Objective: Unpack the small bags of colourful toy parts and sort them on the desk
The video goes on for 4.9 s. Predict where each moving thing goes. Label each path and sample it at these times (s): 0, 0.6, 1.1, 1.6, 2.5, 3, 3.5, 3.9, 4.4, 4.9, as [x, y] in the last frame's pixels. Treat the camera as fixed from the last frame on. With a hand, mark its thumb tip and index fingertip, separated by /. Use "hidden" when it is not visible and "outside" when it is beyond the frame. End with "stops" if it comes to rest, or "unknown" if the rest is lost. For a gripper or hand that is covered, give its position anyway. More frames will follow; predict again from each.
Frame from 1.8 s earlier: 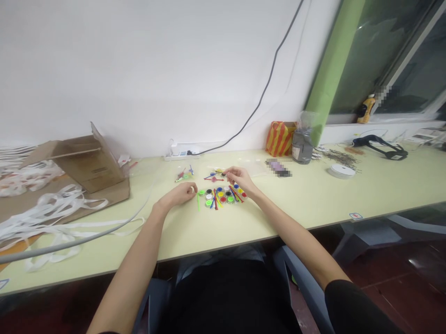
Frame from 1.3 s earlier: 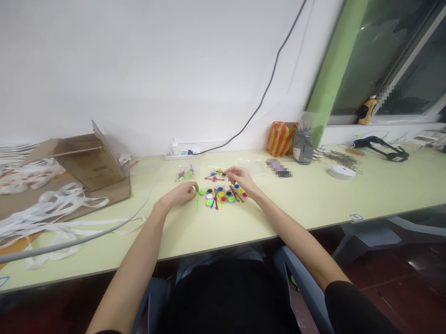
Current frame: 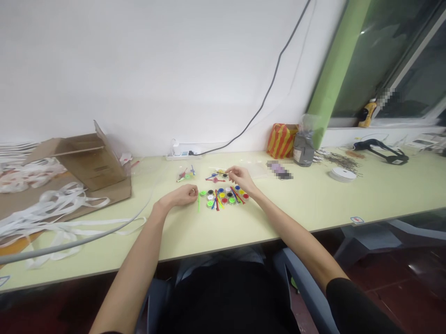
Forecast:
red plastic stick: [215, 180] [211, 179] [211, 175] [224, 169] [225, 170] [217, 184] [216, 183] [218, 185] [221, 181] [222, 178]
red plastic disc: [216, 180] [214, 179] [216, 173] [228, 172] [229, 173] [215, 184] [214, 184] [216, 185] [220, 186] [215, 182]
left hand: [195, 199]/[196, 198] [195, 198]/[199, 197] [194, 197]/[199, 196] [194, 197]/[201, 194] [199, 190]/[204, 186] [219, 186]/[218, 189] [218, 187]/[216, 180] [221, 188]/[219, 187] [221, 187]/[219, 187] [216, 184]/[216, 184]
right hand: [229, 174]/[225, 174] [213, 182]/[215, 181] [216, 177]/[216, 177] [228, 172]/[227, 172] [229, 173]/[228, 174] [215, 187]/[219, 185] [217, 183]/[218, 181] [217, 184]/[220, 184] [219, 185]/[221, 183] [221, 183]/[223, 182]

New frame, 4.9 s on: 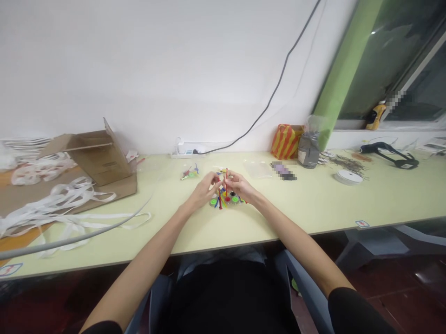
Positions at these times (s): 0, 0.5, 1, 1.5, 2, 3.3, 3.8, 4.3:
red plastic stick: [226, 177] [232, 175] [233, 176] [234, 176] [234, 174] [226, 180] [213, 182] [198, 194]
red plastic disc: [219, 181] [208, 178] [208, 186] [206, 193] [207, 195] hidden [206, 197] [206, 197]
left hand: [220, 183]/[220, 183] [210, 182]/[212, 179] [209, 191]/[210, 189] [208, 196]/[208, 194] [208, 198]/[209, 197] [223, 190]/[220, 197] [214, 184]/[216, 185] [194, 190]/[196, 194]

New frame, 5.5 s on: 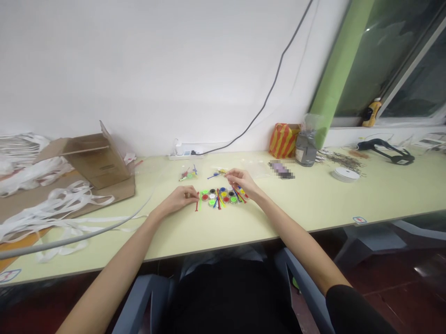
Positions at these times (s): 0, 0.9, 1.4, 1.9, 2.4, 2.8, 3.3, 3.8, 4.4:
black plastic stick: hidden [224, 173] [225, 174] [218, 172] [218, 182] [222, 179] [229, 172] [228, 173] [232, 171]
black plastic disc: hidden [226, 175] [227, 175] [215, 176] [216, 183] [207, 180] [206, 179] [206, 182] [205, 196]
left hand: [200, 200]/[200, 200] [198, 193]/[200, 196] [194, 189]/[196, 191] [214, 181]/[214, 172] [217, 186]/[215, 188] [208, 181]/[209, 182] [206, 180]/[204, 176] [208, 185]/[209, 183] [206, 201]/[211, 197]
right hand: [228, 178]/[226, 178] [231, 174]/[228, 173] [228, 176]/[228, 175] [218, 177]/[219, 174] [214, 185]/[215, 185] [222, 182]/[223, 183] [227, 173]/[230, 175] [227, 174]/[230, 176] [230, 171]/[233, 173]

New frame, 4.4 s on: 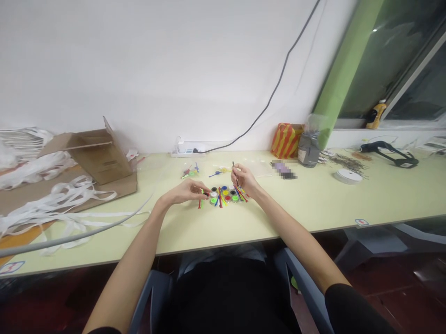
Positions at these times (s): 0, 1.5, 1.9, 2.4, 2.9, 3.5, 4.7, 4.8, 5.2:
black plastic stick: [234, 169] [237, 169] [236, 169] [234, 171] [219, 185] [195, 185] [192, 198] [193, 199] [197, 199]
left hand: [208, 199]/[213, 195] [209, 204]/[214, 196] [209, 202]/[214, 194] [211, 193]/[209, 194] [218, 188]/[219, 193] [191, 192]/[187, 193] [193, 197]/[189, 199] [194, 197]/[189, 199] [203, 195]/[193, 199]
right hand: [233, 169]/[235, 171] [234, 167]/[237, 170] [234, 167]/[237, 170] [233, 170]/[234, 171] [221, 184]/[220, 185] [223, 180]/[223, 179] stops

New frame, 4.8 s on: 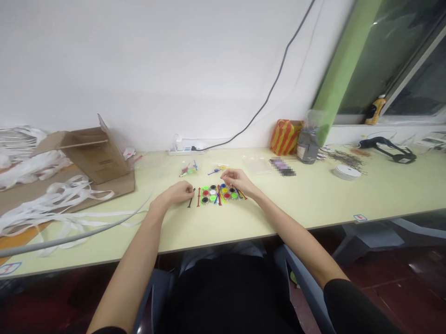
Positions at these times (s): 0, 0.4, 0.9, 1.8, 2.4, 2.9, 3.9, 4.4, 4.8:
yellow plastic stick: [223, 167] [223, 167] [223, 167] [225, 164] [219, 171] [214, 178] stops
yellow plastic disc: [224, 168] [224, 168] [224, 168] [225, 165] [220, 172] [212, 179] stops
left hand: [193, 195]/[188, 198] [201, 193]/[191, 197] [198, 187]/[193, 195] [199, 185]/[196, 192] [210, 184]/[209, 182] [213, 182]/[212, 184] [215, 185]/[208, 189] [215, 181]/[214, 185] [215, 182]/[216, 186]
right hand: [223, 179]/[223, 180] [223, 179]/[223, 180] [232, 172]/[227, 167] [232, 166]/[230, 163] [221, 173]/[223, 171] [219, 174]/[217, 175] [213, 179]/[213, 182] [216, 177]/[216, 181] [214, 178]/[217, 183]

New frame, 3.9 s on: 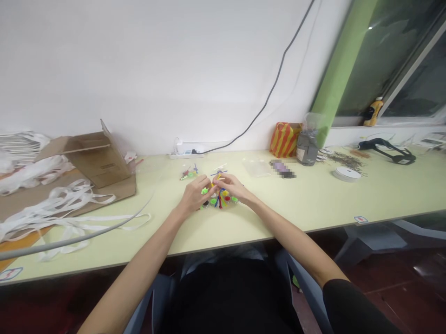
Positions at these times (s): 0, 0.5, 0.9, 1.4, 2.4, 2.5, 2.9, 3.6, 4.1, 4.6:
yellow plastic stick: [216, 182] [215, 183] [216, 183] [217, 182] [230, 180] [230, 180] [230, 180] [230, 180] [217, 187] [212, 190]
yellow plastic disc: [214, 183] [214, 184] [214, 184] [215, 185] [190, 186] [191, 188] [190, 191] [192, 193] hidden hidden
left hand: [215, 188]/[209, 192] [215, 184]/[215, 188] [216, 185]/[217, 189] [216, 186]/[216, 191] [193, 189]/[193, 187] [192, 190]/[192, 189] [191, 192]/[192, 191] [195, 188]/[196, 188] [215, 190]/[212, 197] [214, 188]/[212, 194]
right hand: [214, 182]/[214, 185] [217, 180]/[216, 184] [215, 181]/[218, 186] [215, 181]/[219, 185] [228, 171]/[230, 175] [228, 171]/[230, 176] [228, 171]/[229, 176] [226, 172]/[227, 178] [218, 183]/[218, 184] [221, 177]/[221, 181]

